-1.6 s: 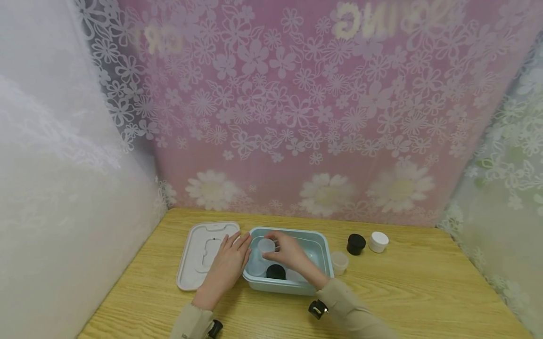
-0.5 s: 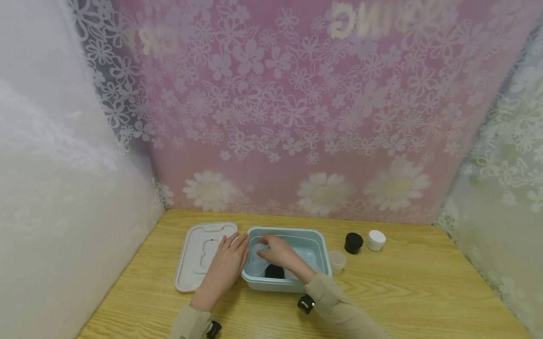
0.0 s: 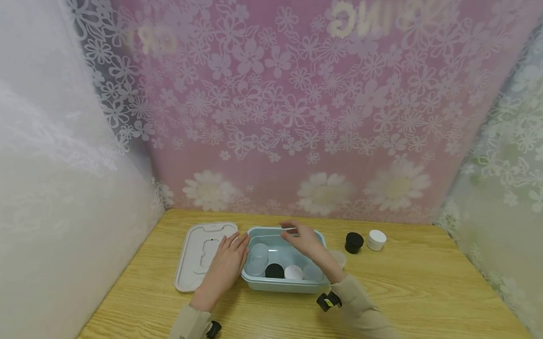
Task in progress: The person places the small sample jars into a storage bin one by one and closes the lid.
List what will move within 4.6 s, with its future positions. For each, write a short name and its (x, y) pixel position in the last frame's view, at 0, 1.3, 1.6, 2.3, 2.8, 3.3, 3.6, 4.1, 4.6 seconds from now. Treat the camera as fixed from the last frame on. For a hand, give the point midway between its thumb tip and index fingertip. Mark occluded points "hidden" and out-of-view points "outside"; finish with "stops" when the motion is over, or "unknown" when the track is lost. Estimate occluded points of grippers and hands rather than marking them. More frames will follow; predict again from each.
clear sample jar: (339, 259) (339, 259) (339, 259) (338, 260) (343, 244) (335, 236) (325, 232) (300, 236) (284, 241)
right hand: (285, 228) (343, 239) (342, 249) (342, 254) (347, 241) (341, 234) (331, 230) (304, 234) (288, 240)

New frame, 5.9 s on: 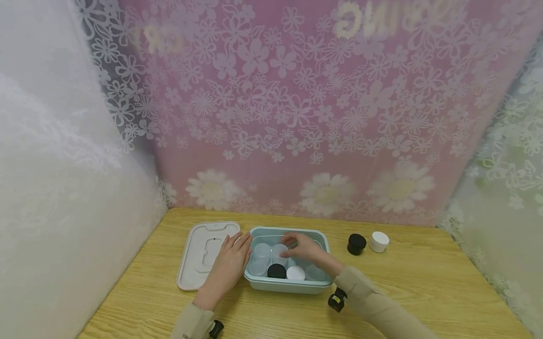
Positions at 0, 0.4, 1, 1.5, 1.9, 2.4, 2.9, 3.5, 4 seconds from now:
black sample jar: (356, 244) (356, 244) (356, 244) (356, 244) (356, 244) (356, 244) (355, 244) (348, 229) (334, 225)
right hand: (286, 248) (295, 233) (325, 218) (352, 218) (365, 220) (361, 232) (360, 238) (352, 225) (338, 221)

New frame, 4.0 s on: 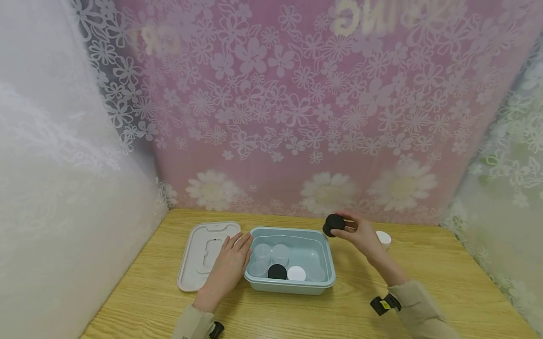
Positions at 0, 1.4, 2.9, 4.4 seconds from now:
black sample jar: (333, 225) (300, 250) (298, 255) (298, 255)
right hand: (339, 220) (302, 249) (317, 225) (387, 228)

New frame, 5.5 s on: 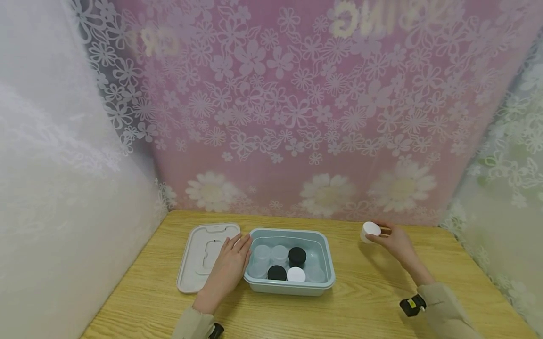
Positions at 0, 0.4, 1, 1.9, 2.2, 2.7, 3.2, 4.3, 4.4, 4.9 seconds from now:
white sample jar: (370, 232) (358, 227) (335, 227) (317, 246) (316, 248) (314, 252) stops
right hand: (374, 228) (362, 223) (339, 223) (321, 244) (319, 247) (317, 252) (315, 255) (306, 233) (303, 231) (278, 233)

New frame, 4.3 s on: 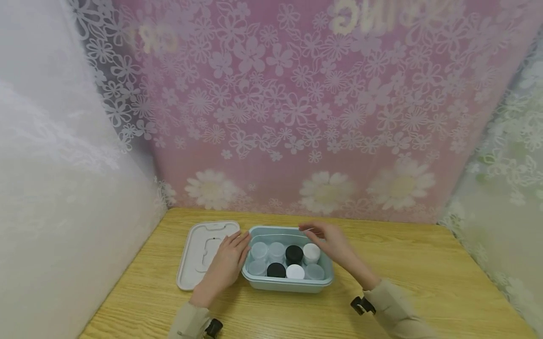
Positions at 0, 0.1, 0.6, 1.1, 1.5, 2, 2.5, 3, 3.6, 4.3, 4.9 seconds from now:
white bin lid: (209, 253) (209, 253) (209, 253) (209, 253) (209, 253) (209, 253) (206, 255) (195, 254) (200, 242) (227, 237) (250, 241)
left hand: (257, 242) (256, 240) (236, 236) (199, 248) (180, 267) (185, 272) (180, 273) (165, 271) (170, 257) (197, 245) (216, 243)
right hand: (305, 231) (302, 229) (277, 231) (246, 253) (230, 275) (236, 288) (235, 284) (226, 281) (230, 264) (261, 244) (289, 231)

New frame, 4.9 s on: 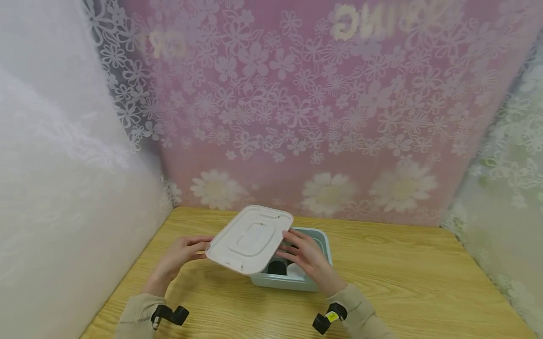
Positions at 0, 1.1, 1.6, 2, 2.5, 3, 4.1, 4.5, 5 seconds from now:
white bin lid: (252, 238) (273, 224) (273, 227) (276, 237) (282, 237) (283, 230) stops
left hand: (219, 240) (245, 239) (242, 237) (241, 239) (245, 237) (247, 228) stops
right hand: (290, 230) (299, 232) (316, 228) (328, 226) (329, 229) (331, 225) (334, 232) (335, 238) (334, 227)

